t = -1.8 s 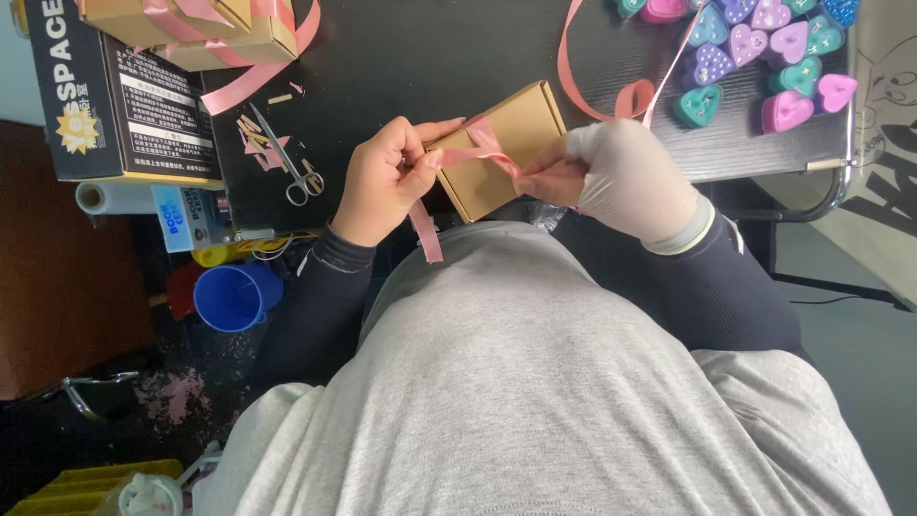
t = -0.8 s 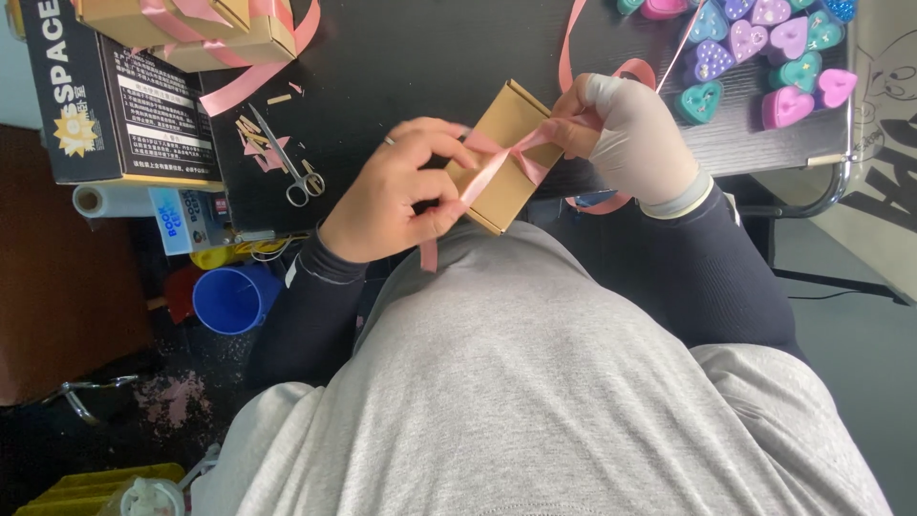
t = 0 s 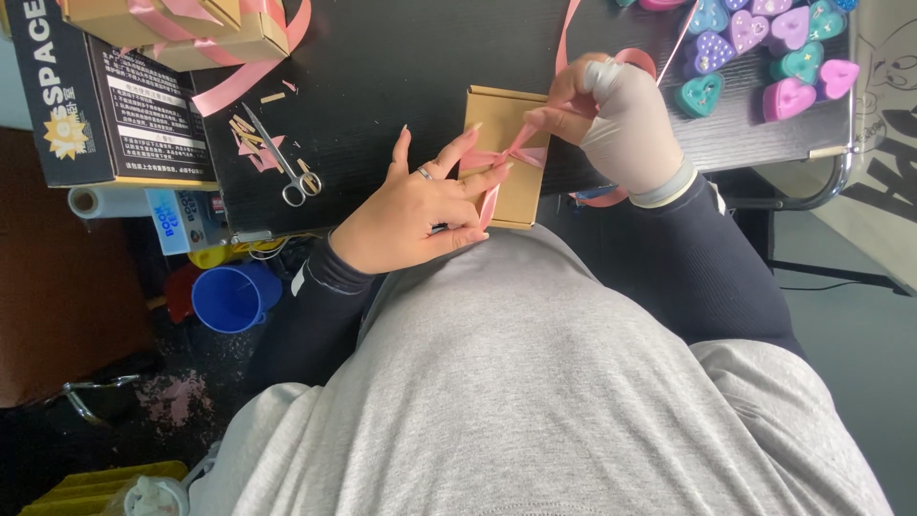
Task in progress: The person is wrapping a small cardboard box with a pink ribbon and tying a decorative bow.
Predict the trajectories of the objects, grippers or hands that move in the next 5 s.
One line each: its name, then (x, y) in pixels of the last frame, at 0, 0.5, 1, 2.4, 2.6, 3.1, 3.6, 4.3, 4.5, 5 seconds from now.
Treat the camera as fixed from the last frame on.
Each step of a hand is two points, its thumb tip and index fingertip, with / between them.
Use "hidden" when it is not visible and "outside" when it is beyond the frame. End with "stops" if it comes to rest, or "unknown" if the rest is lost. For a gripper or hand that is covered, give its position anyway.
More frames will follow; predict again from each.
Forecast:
small brown cardboard box: (503, 156) (505, 157) (496, 132) (506, 151) (500, 153) (499, 191) (498, 202) (475, 206) (484, 202) (520, 150)
pink satin ribbon: (509, 153) (506, 154) (500, 127) (518, 158) (511, 158) (505, 197) (496, 219) (477, 230) (480, 225) (500, 171)
left hand: (483, 240)/(462, 241) (480, 238)/(457, 244) (466, 201)/(452, 201) (431, 182)/(417, 187) (425, 173)/(418, 179) (458, 219)/(457, 173) (453, 236)/(454, 184) (430, 242)/(430, 185) (437, 242)/(441, 183) (473, 201)/(479, 155)
right hand: (534, 122)/(555, 112) (511, 100)/(534, 90) (531, 74)/(557, 80) (579, 115)/(588, 120) (573, 124)/(581, 128) (565, 146)/(567, 151) (568, 165)/(561, 160) (589, 172)/(594, 159) (551, 168)/(557, 159) (540, 123)/(523, 107)

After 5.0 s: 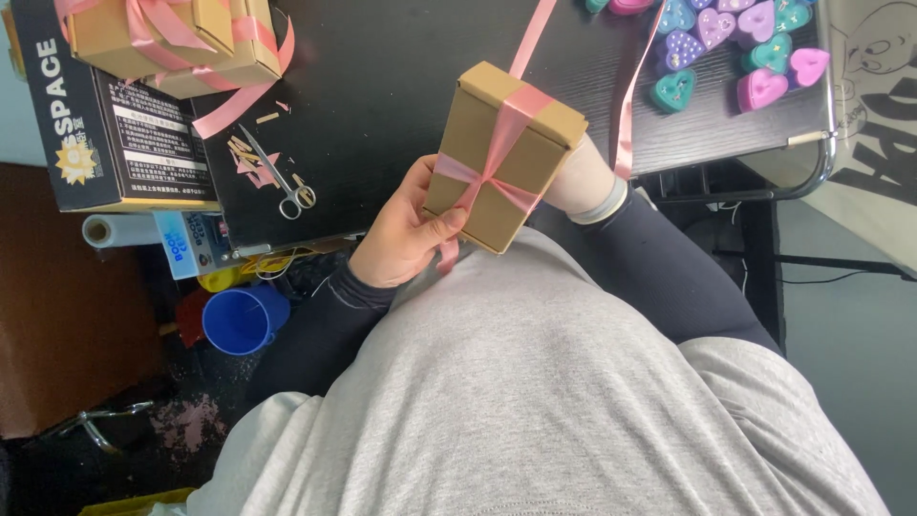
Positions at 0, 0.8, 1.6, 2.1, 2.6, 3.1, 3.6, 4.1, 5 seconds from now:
small brown cardboard box: (502, 155) (512, 115) (455, 79) (386, 56) (277, 65) (348, 64) (427, 71) (452, 81) (510, 187)
pink satin ribbon: (484, 176) (493, 131) (458, 85) (403, 67) (274, 71) (351, 67) (430, 77) (473, 98) (513, 208)
left hand: (458, 208)/(462, 162) (479, 176)/(493, 135) (451, 144)/(444, 130) (413, 128)/(373, 110) (319, 124)/(314, 106) (376, 125)/(358, 112) (437, 141)/(426, 126) (462, 150)/(419, 125) (484, 243)/(461, 189)
right hand: (521, 128)/(503, 113) (502, 172)/(515, 132) (483, 190)/(478, 182) (488, 222)/(510, 215) (687, 41)/(688, 2) (606, 261)/(590, 188) (474, 180)/(464, 154) (538, 219)/(515, 228) (666, 89)/(652, 127)

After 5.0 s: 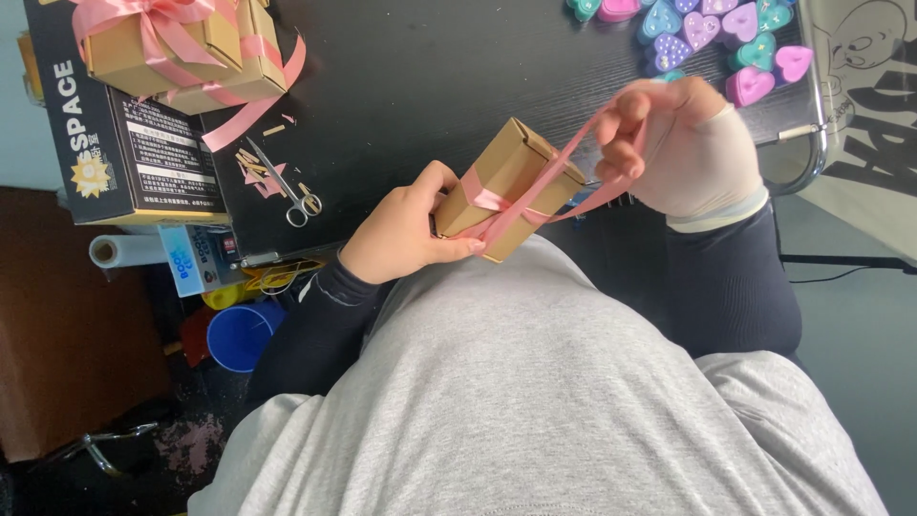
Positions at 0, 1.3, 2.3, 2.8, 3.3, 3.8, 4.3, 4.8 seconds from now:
small brown cardboard box: (507, 189) (460, 189) (454, 191) (488, 154) (496, 160) (497, 159) (463, 108) (467, 105)
pink satin ribbon: (510, 209) (468, 200) (469, 203) (498, 163) (504, 168) (504, 153) (452, 104) (437, 92)
left hand: (482, 245)/(459, 192) (430, 235)/(412, 182) (425, 231)/(413, 178) (451, 189)/(443, 146) (454, 199)/(456, 152) (451, 194)/(465, 133) (449, 200)/(432, 158) (504, 155)/(429, 112)
right hand: (658, 89)/(645, 127) (499, 226)/(547, 97) (557, 173)/(583, 164) (571, 138)/(609, 141) (586, 125)/(619, 130) (609, 103)/(654, 87) (632, 86)/(671, 84) (622, 99)/(670, 110)

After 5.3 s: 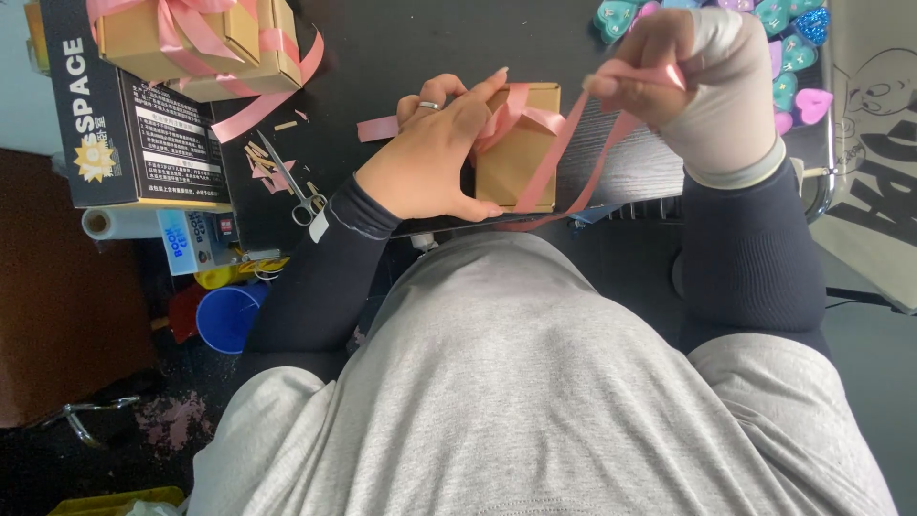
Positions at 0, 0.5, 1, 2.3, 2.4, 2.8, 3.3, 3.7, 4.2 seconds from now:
small brown cardboard box: (517, 146) (520, 164) (529, 163) (511, 146) (511, 145) (500, 143) (526, 150) (528, 155) (515, 148)
pink satin ribbon: (516, 112) (530, 149) (536, 155) (512, 144) (513, 145) (500, 139) (523, 144) (529, 144) (522, 143)
left hand: (494, 214)/(498, 76) (492, 227)/(476, 176) (500, 222)/(488, 185) (470, 185)/(468, 195) (468, 183)/(473, 185) (478, 190)/(470, 194) (497, 196)/(490, 197) (492, 190)/(485, 200) (514, 229)/(515, 241)
right hand: (592, 92)/(650, 102) (558, 36)/(586, 51) (558, 54)/(583, 71) (568, 47)/(588, 74) (575, 46)/(591, 69) (618, 28)/(624, 50) (526, 72)/(550, 84) (523, 57)/(553, 79) (554, 52)/(557, 58)

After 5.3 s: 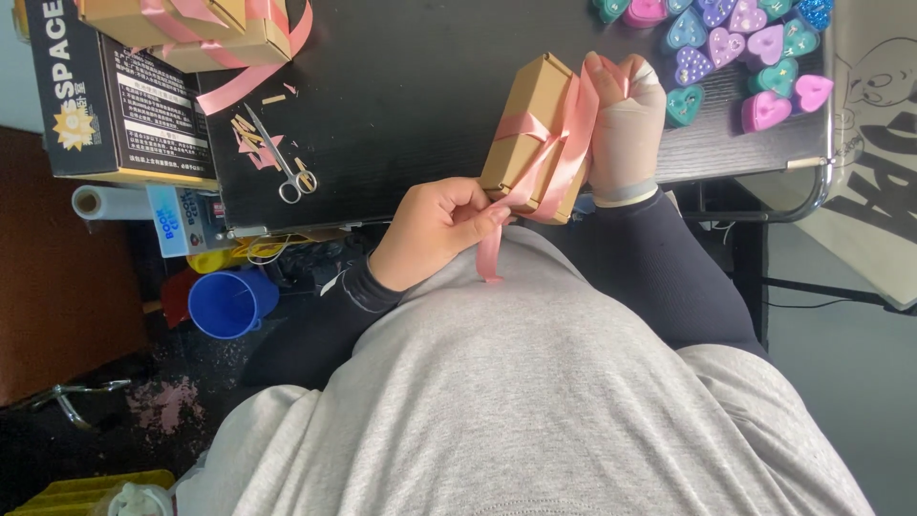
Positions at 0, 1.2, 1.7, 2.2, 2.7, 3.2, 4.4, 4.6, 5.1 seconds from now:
small brown cardboard box: (539, 139) (531, 128) (529, 123) (528, 123) (526, 130) (535, 134) (511, 210) (501, 215) (498, 233)
pink satin ribbon: (556, 139) (540, 133) (535, 127) (533, 130) (539, 137) (546, 146) (516, 212) (508, 221) (495, 231)
left hand: (503, 215)/(488, 227) (507, 228)/(479, 233) (497, 241)/(489, 235) (502, 232)/(515, 189) (497, 184)/(466, 164) (512, 203)/(491, 143) (459, 240)/(494, 207) (455, 251)/(492, 219) (445, 263)/(480, 251)
right hand: (592, 64)/(616, 99) (589, 50)/(600, 77) (589, 42)/(601, 72) (585, 46)/(603, 79) (600, 53)/(601, 78) (619, 56)/(614, 80) (621, 116)/(661, 143) (600, 132)/(645, 145) (611, 137)/(658, 135)

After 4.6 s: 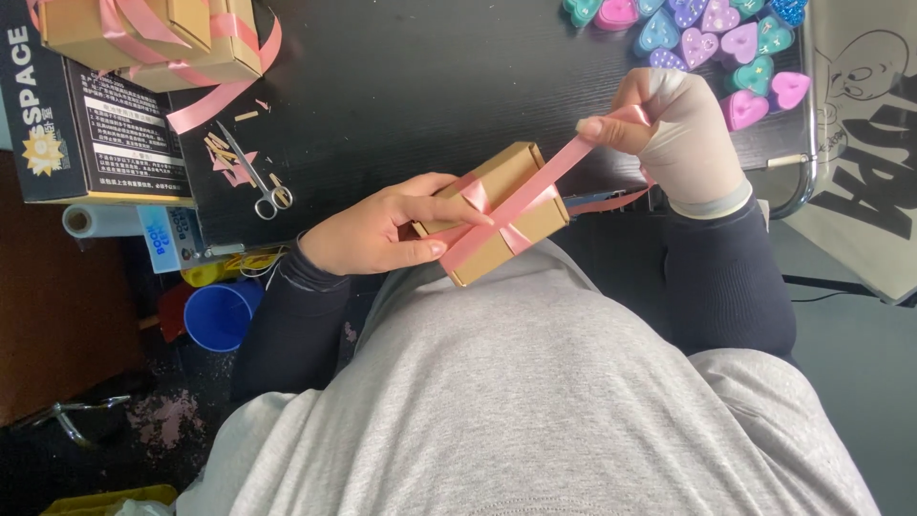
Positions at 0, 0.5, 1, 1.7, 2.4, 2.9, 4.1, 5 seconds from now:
small brown cardboard box: (491, 214) (489, 232) (470, 214) (473, 205) (468, 203) (474, 193) (475, 229) (488, 171)
pink satin ribbon: (499, 219) (486, 230) (467, 210) (476, 201) (474, 200) (483, 192) (487, 227) (491, 174)
left hand: (447, 252)/(483, 218) (438, 264)/(472, 250) (419, 244)/(449, 228) (432, 231)/(461, 220) (434, 230)/(461, 219) (447, 222)/(474, 211) (451, 240)/(476, 237) (453, 201)/(477, 193)
right hand: (587, 127)/(632, 138) (599, 131)/(646, 127) (603, 78)/(620, 29) (543, 169)/(549, 163) (523, 182)/(510, 170) (499, 211)/(502, 183) (527, 248)/(522, 231) (534, 180)/(525, 160)

